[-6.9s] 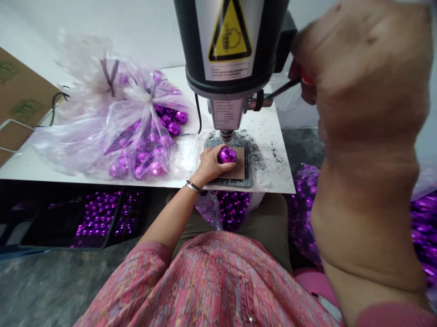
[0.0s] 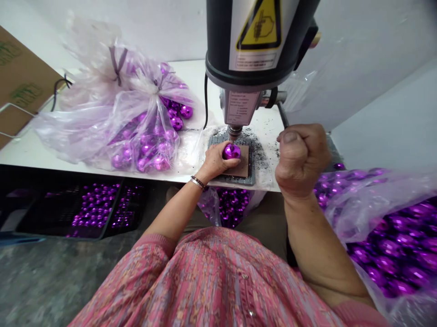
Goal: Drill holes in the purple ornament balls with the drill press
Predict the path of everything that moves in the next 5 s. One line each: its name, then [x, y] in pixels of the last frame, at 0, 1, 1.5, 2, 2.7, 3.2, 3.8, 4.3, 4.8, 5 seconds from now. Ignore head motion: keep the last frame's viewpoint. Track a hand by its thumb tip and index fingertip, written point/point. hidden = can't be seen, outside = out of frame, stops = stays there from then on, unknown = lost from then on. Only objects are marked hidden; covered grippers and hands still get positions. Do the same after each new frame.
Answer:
drill press feed lever with red knob: [292, 145] hidden hidden [330, 84] [322, 89] [321, 87] [329, 90] [317, 99] [299, 123] [295, 132]
purple ornament ball: [231, 153] [240, 200] hidden hidden hidden hidden hidden hidden hidden hidden
purple ornament ball: [177, 124] [177, 124] [175, 117] [186, 120] [219, 151] [225, 152] [229, 152] stops
left hand: [236, 161]/[234, 147] [241, 216]/[248, 189] [176, 121]/[179, 115] [190, 129]/[187, 116] [224, 162]/[220, 143] [226, 164]/[224, 144] [231, 164]/[231, 143] [234, 163]/[233, 147] stops

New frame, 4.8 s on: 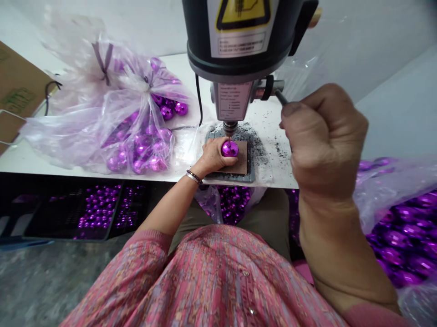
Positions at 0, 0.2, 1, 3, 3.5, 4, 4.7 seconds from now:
drill press feed lever with red knob: [297, 116] [293, 126] [330, 64] hidden hidden [315, 101] [313, 105]
clear plastic bag of purple balls: [116, 127] [116, 127] [116, 127] hidden [119, 126] [109, 132] [109, 128]
purple ornament ball: hidden hidden hidden hidden hidden [181, 146] [182, 163]
right hand: [287, 99]/[295, 129] [284, 113]/[286, 137] [346, 11]/[315, 73] unknown

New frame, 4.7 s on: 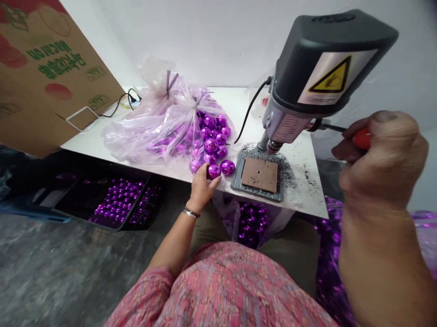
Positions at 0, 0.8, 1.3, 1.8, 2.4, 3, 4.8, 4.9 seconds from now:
drill press feed lever with red knob: [362, 139] [359, 137] [364, 132] [364, 133] [344, 144] [336, 160] [378, 119] [377, 118]
purple ornament ball: [214, 171] [249, 165] [252, 166] [258, 167] [260, 167] [261, 167] hidden hidden
left hand: [218, 177]/[210, 163] [255, 171]/[252, 161] [257, 174]/[256, 158] [261, 176]/[262, 160] [263, 176]/[264, 163] [264, 177]/[263, 165] [232, 174]/[227, 159] [237, 172]/[230, 156]
right hand: [376, 117]/[349, 134] [374, 104]/[356, 134] [373, 96]/[367, 129] [374, 98]/[364, 128] [339, 132]/[346, 156] [344, 145]/[330, 162] [405, 77]/[372, 117] [409, 74]/[375, 114]

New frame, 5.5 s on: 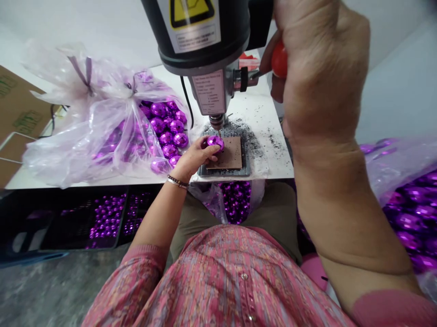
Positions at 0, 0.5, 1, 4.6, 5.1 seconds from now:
drill press feed lever with red knob: [280, 58] [279, 60] [267, 100] hidden hidden
purple ornament ball: [175, 161] [175, 161] [175, 161] [218, 144] [222, 145]
left hand: [221, 145]/[217, 138] [225, 154]/[222, 138] [228, 155]/[225, 141] [222, 153]/[219, 135] [229, 156]/[225, 136]
right hand: outside/[282, 41] outside/[288, 52] [260, 82]/[271, 109] unknown

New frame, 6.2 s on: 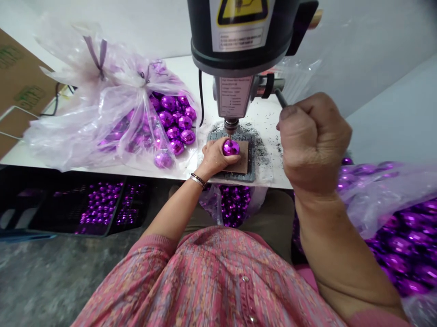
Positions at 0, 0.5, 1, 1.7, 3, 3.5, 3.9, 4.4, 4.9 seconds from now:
drill press feed lever with red knob: [291, 120] [281, 143] [337, 41] [332, 60] [318, 75] [307, 100] [292, 118] [286, 137] [327, 61]
purple ornament ball: [231, 148] [232, 149] [232, 164] hidden hidden hidden hidden hidden hidden
purple ornament ball: [188, 136] [188, 136] [188, 136] [189, 136] [229, 148] [230, 149] [230, 149] [231, 149] [228, 159]
left hand: [239, 158]/[233, 147] [239, 157]/[233, 144] [242, 179]/[236, 157] [188, 144]/[190, 130] [233, 156]/[230, 142] [233, 157]/[232, 140] [233, 158]/[231, 140] [235, 158]/[232, 141] [237, 169]/[230, 153]
right hand: [285, 108]/[286, 132] [282, 130]/[269, 141] outside/[331, 12] outside/[317, 56] outside/[320, 64] [306, 54]/[306, 99] [289, 105]/[284, 130] [283, 126]/[268, 136] outside/[319, 47]

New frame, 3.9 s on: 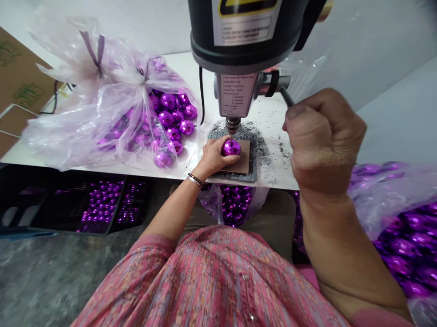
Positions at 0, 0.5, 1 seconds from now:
drill press feed lever with red knob: [298, 118] [290, 138] [339, 56]
purple ornament ball: [231, 148] [231, 149] [228, 160]
left hand: [234, 157]/[232, 140] [236, 157]/[233, 140] [238, 169]/[232, 152]
right hand: [295, 104]/[289, 130] [288, 127]/[272, 137] outside/[330, 41]

